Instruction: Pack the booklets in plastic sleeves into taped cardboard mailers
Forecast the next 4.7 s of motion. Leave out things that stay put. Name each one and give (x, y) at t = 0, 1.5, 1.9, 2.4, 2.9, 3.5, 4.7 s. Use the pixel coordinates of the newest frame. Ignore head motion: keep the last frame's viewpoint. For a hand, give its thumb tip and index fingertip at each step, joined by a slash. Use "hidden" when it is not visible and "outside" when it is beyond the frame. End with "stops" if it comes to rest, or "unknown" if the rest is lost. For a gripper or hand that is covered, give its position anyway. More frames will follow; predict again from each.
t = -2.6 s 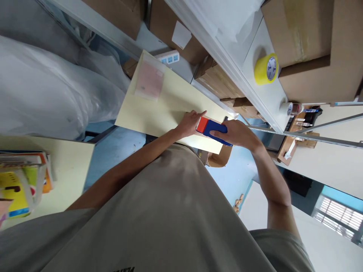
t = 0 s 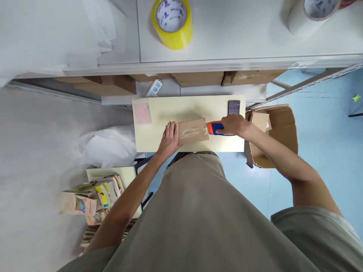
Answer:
small brown cardboard mailer box: (193, 131) (178, 134) (182, 131) (186, 132) (184, 119) stops
orange and blue tape dispenser: (218, 128) (232, 26) (236, 30) stops
left hand: (183, 143)/(177, 123) (222, 104)/(225, 70) (172, 132)/(167, 130) (173, 135)/(176, 140) (166, 132)/(170, 130) (161, 131)/(164, 124) (163, 130)/(165, 129)
right hand: (217, 132)/(224, 127) (233, 35)/(238, 18) (202, 121)/(209, 116) (200, 128)/(206, 125) (200, 129)/(204, 125) (200, 129)/(200, 128) (201, 129)/(202, 130)

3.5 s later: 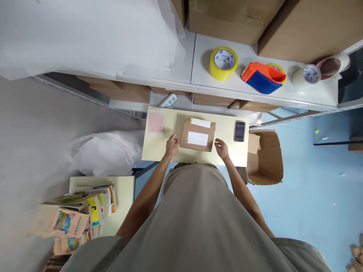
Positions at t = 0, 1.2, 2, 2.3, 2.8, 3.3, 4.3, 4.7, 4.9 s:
pink booklet in plastic sleeve: (155, 122) (155, 122) (155, 122) (155, 122) (157, 122) (160, 127) (218, 148) (210, 138) (207, 135)
left hand: (177, 140)/(179, 134) (181, 139)/(182, 139) (180, 135)/(179, 134) (163, 129)/(162, 127) (153, 128)/(151, 127) (154, 131)/(153, 132) (204, 146)/(208, 148) (200, 136)/(204, 131) (199, 133)/(204, 130)
right hand: (214, 142)/(213, 141) (218, 141)/(215, 143) (223, 137)/(224, 138) (184, 131)/(184, 127) (156, 135)/(162, 129) (157, 138)/(162, 131) (223, 149)/(217, 146) (221, 140)/(219, 139) (216, 135)/(212, 134)

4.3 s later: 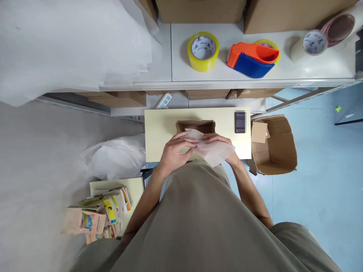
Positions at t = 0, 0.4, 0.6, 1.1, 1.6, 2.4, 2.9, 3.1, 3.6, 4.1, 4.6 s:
small brown cardboard mailer box: (196, 127) (196, 127) (196, 127) (196, 127) (197, 133) (197, 132) (197, 137) (197, 137) (198, 135) (197, 136) (195, 135)
pink booklet in plastic sleeve: (208, 147) (201, 136) (200, 132) (201, 135) (197, 133) (197, 133) hidden hidden hidden hidden hidden
left hand: (193, 146)/(197, 148) (191, 135)/(194, 130) (192, 131)/(197, 128) (192, 134)/(198, 130) (178, 138)/(176, 131) (190, 139)/(183, 126) (185, 137)/(185, 137) (183, 137)/(183, 136) (184, 133)/(184, 132) (185, 131)/(183, 130) (214, 80)/(218, 79)
right hand: (211, 148)/(207, 145) (211, 137)/(210, 136) (209, 132)/(205, 131) (209, 132)/(205, 132) (218, 133)/(215, 128) (205, 135)/(209, 130) (211, 136)/(209, 134) (211, 136)/(210, 134) (213, 132)/(211, 131) (212, 131)/(210, 130) (242, 67)/(254, 52)

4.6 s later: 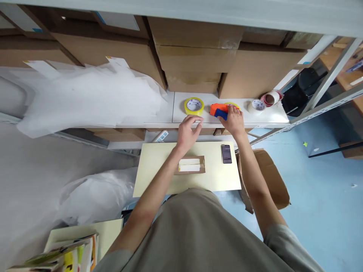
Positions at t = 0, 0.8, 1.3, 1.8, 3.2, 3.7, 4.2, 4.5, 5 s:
small brown cardboard mailer box: (190, 165) (190, 165) (190, 165) (190, 165) (182, 163) (183, 163) (185, 162) (188, 164) (193, 166)
orange and blue tape dispenser: (223, 111) (198, 162) (185, 176) (178, 182) (170, 168) (177, 165) (177, 167) (176, 169) (191, 167)
left hand: (201, 123)/(203, 122) (192, 172)/(191, 171) (172, 173)/(172, 165) (163, 179)/(167, 176) (172, 164)/(171, 169) unknown
right hand: (219, 115)/(225, 107) (192, 168)/(197, 165) (179, 182)/(188, 176) (172, 190)/(184, 183) (165, 173)/(178, 170) (172, 168)/(184, 166) (169, 172)/(184, 167) (168, 174)/(184, 169) (184, 173)/(198, 168)

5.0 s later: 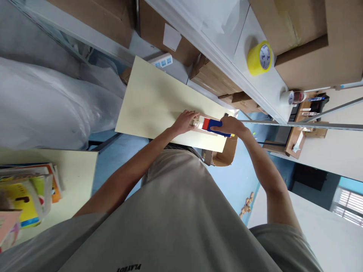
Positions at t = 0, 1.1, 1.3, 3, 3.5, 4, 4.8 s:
small brown cardboard mailer box: (200, 123) (204, 127) (209, 128) (207, 129) (189, 117) stops
orange and blue tape dispenser: (216, 127) (212, 128) (230, 134) (226, 128) (208, 134) (199, 153) (207, 155)
left hand: (194, 126)/(200, 116) (198, 138)/(196, 120) (200, 139)/(195, 122) (195, 127)/(190, 122) (174, 125)/(169, 118) (194, 151)/(193, 146) (205, 155)/(202, 155)
right hand: (208, 130)/(221, 131) (210, 130)/(211, 128) (227, 136)/(230, 137) (226, 126)/(222, 131) (208, 134)/(203, 135) (197, 157)/(200, 152) (208, 161)/(207, 151)

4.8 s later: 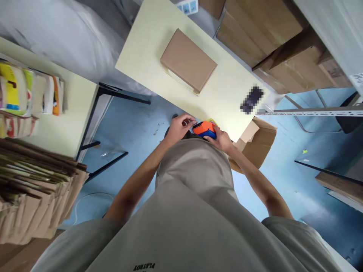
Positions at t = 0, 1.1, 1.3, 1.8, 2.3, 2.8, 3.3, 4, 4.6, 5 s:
small brown cardboard mailer box: (188, 61) (188, 61) (188, 61) (188, 61) (188, 61) (193, 63) (196, 65) (200, 67) (201, 64) (193, 69)
orange and blue tape dispenser: (205, 130) (214, 111) (213, 109) (214, 106) (213, 111) (212, 108) (207, 108) (230, 108) (224, 94) (193, 97)
left hand: (196, 120)/(195, 122) (190, 94)/(188, 98) (189, 92)/(187, 95) (189, 90)/(189, 91) (193, 89)/(191, 91) (197, 83)/(191, 87) unknown
right hand: (202, 136)/(209, 126) (211, 115)/(220, 110) (209, 113)/(219, 108) (209, 110)/(220, 105) (208, 114)/(213, 112) (208, 115)/(209, 111) (206, 113)/(206, 109) (226, 112)/(226, 109) (226, 98)/(221, 94) (194, 102)/(188, 95)

